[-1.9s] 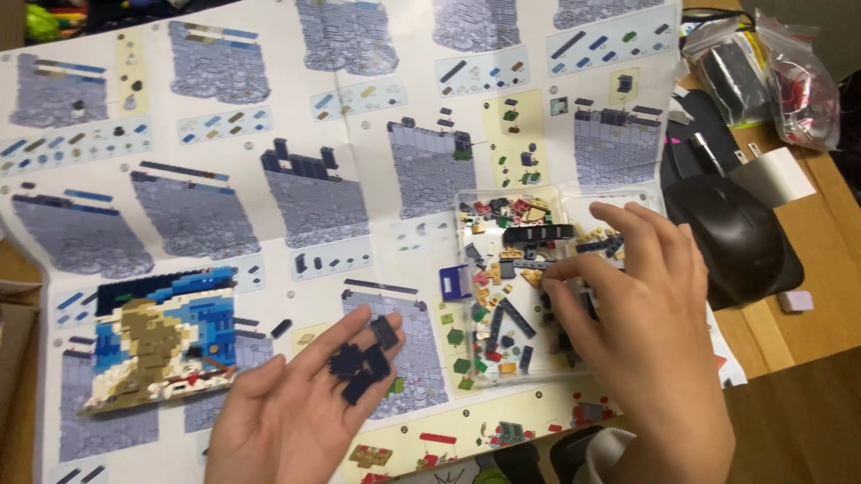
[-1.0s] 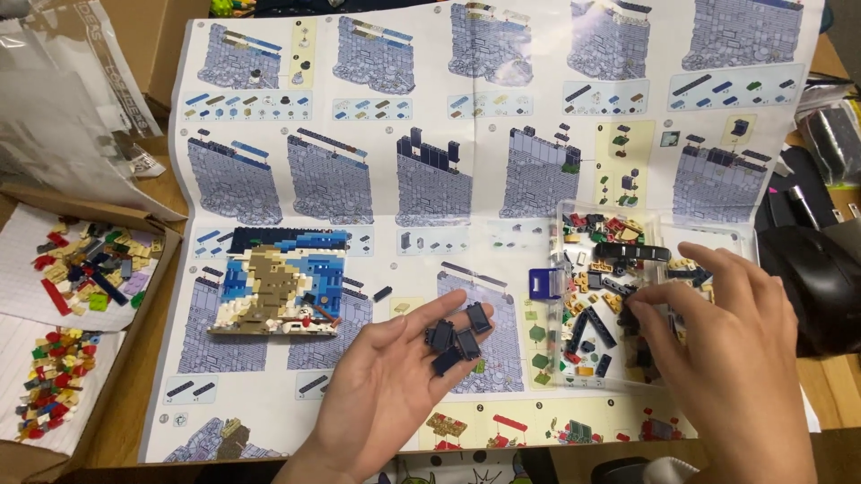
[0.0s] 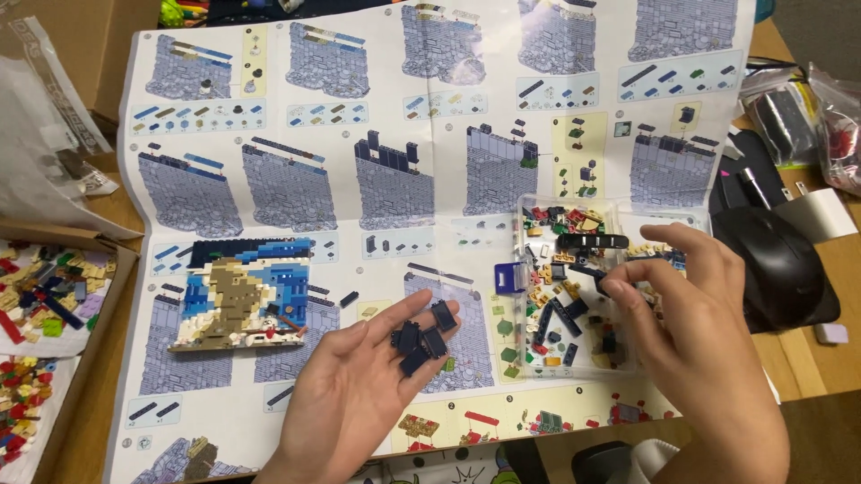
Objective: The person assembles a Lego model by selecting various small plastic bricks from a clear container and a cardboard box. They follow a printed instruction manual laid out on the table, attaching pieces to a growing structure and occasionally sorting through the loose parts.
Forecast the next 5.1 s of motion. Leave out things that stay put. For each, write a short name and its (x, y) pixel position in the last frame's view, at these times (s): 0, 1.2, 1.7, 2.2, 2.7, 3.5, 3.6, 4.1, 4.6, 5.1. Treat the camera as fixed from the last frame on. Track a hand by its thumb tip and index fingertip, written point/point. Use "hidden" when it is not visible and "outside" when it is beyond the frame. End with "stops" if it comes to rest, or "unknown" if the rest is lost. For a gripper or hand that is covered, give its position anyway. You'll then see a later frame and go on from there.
bunch of dark navy bricks: (421, 339) (444, 350) (394, 313) (411, 308) (387, 301) (353, 315) stops
dark navy brick: (592, 274) (429, 317) (381, 286) hidden hidden hidden hidden hidden hidden hidden
small dark navy brick: hidden hidden hidden hidden (702, 325) (504, 343) (453, 345) (397, 266) hidden hidden
left hand: (362, 319)/(423, 294) (418, 331)/(456, 307) (391, 300)/(419, 293) (404, 322)/(437, 279) (391, 333)/(436, 282) (476, 354)/(474, 320) (458, 347)/(457, 320) (397, 277)/(392, 256) (401, 276)/(398, 254) (517, 322)/(523, 295)
right hand: (621, 293)/(616, 288) (483, 327)/(486, 311) (743, 319)/(718, 307) (685, 340)/(666, 330) (728, 342)/(703, 321) (528, 340)/(522, 331) (479, 342)/(468, 332) (486, 302)/(481, 270) (652, 274)/(660, 239) (608, 308)/(594, 292)

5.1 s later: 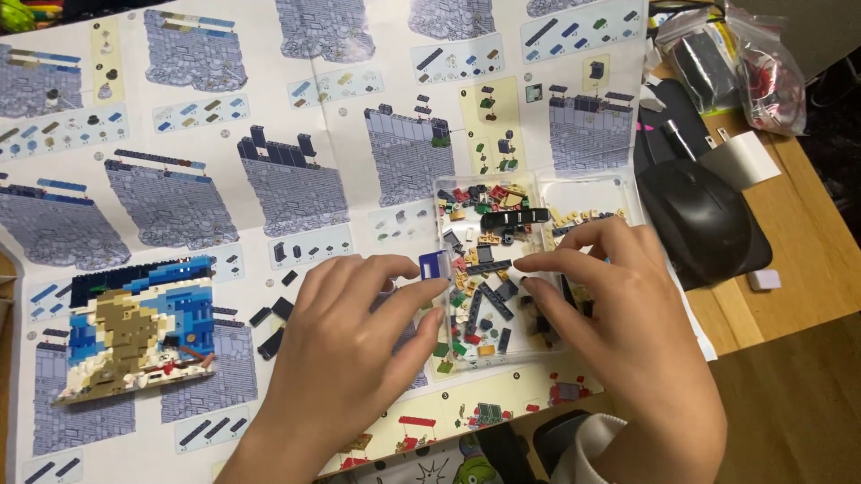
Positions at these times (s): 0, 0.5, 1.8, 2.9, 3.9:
left hand: (435, 314)/(439, 284) (428, 321)/(437, 296) (428, 321)/(435, 303) (426, 322)/(436, 304) (453, 353)/(463, 314)
right hand: (531, 284)/(518, 269) (518, 318)/(466, 326) (498, 320)/(488, 306) (531, 273)/(523, 252) (666, 259)/(625, 251)

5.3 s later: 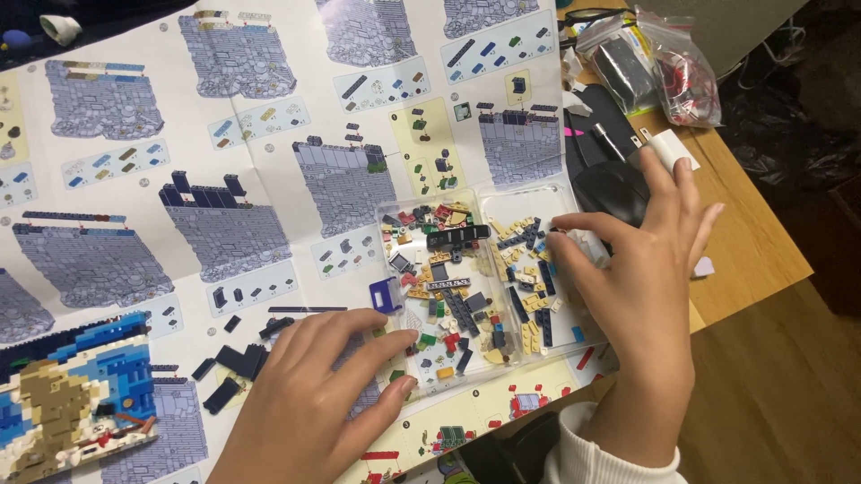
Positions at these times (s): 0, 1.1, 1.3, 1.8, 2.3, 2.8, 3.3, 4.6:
tiny dark brick: (552, 229) (296, 369) (320, 359) (351, 362) (335, 345) (341, 343) (340, 347) hidden
long black Lego piece: (457, 237) (457, 237) (474, 228) (515, 206) (548, 205) (555, 215) (524, 235) hidden
left hand: (404, 383)/(411, 341) (294, 363)/(329, 373) (309, 364)/(320, 369) (346, 372)/(348, 359) (328, 359)/(329, 346) (332, 360)/(332, 338) (337, 364)/(337, 341) outside
right hand: (556, 237)/(553, 232) (297, 371)/(302, 359) (349, 337)/(343, 294) (516, 226)/(519, 193) (557, 223)/(544, 188) (556, 221)/(548, 200) (528, 231)/(523, 208) outside

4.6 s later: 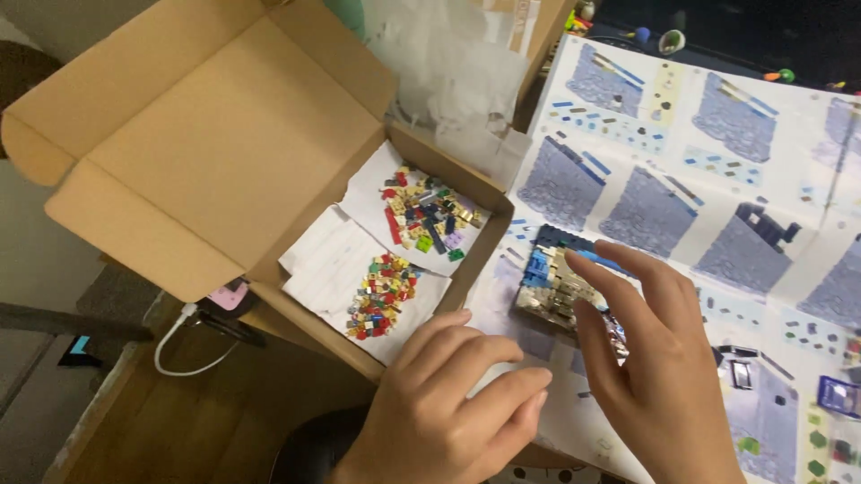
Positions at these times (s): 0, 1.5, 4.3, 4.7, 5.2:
left hand: (530, 377)/(540, 376) (348, 247)/(375, 228) (373, 211)/(392, 205) (394, 224)/(400, 227) (412, 227)/(414, 224)
right hand: (585, 310)/(572, 256) (522, 282)/(508, 261) (676, 440)/(667, 347) (673, 411)/(669, 333) (659, 424)/(650, 337)

